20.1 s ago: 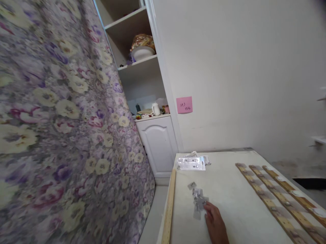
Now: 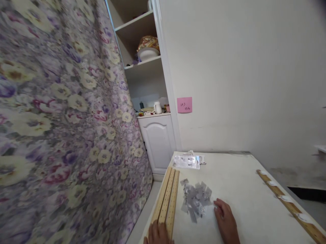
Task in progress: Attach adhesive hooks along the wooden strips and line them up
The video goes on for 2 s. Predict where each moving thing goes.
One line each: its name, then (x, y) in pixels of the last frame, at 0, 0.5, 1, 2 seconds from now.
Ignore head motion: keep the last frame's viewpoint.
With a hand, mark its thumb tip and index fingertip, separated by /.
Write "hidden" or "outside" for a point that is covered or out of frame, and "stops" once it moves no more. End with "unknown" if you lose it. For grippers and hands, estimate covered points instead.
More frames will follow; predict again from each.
pile of clear adhesive hooks: (196, 199) (196, 199) (195, 195) (197, 192)
right hand: (216, 208)/(214, 203) (217, 207)/(215, 202) (209, 191)/(209, 185) (211, 186)/(210, 183)

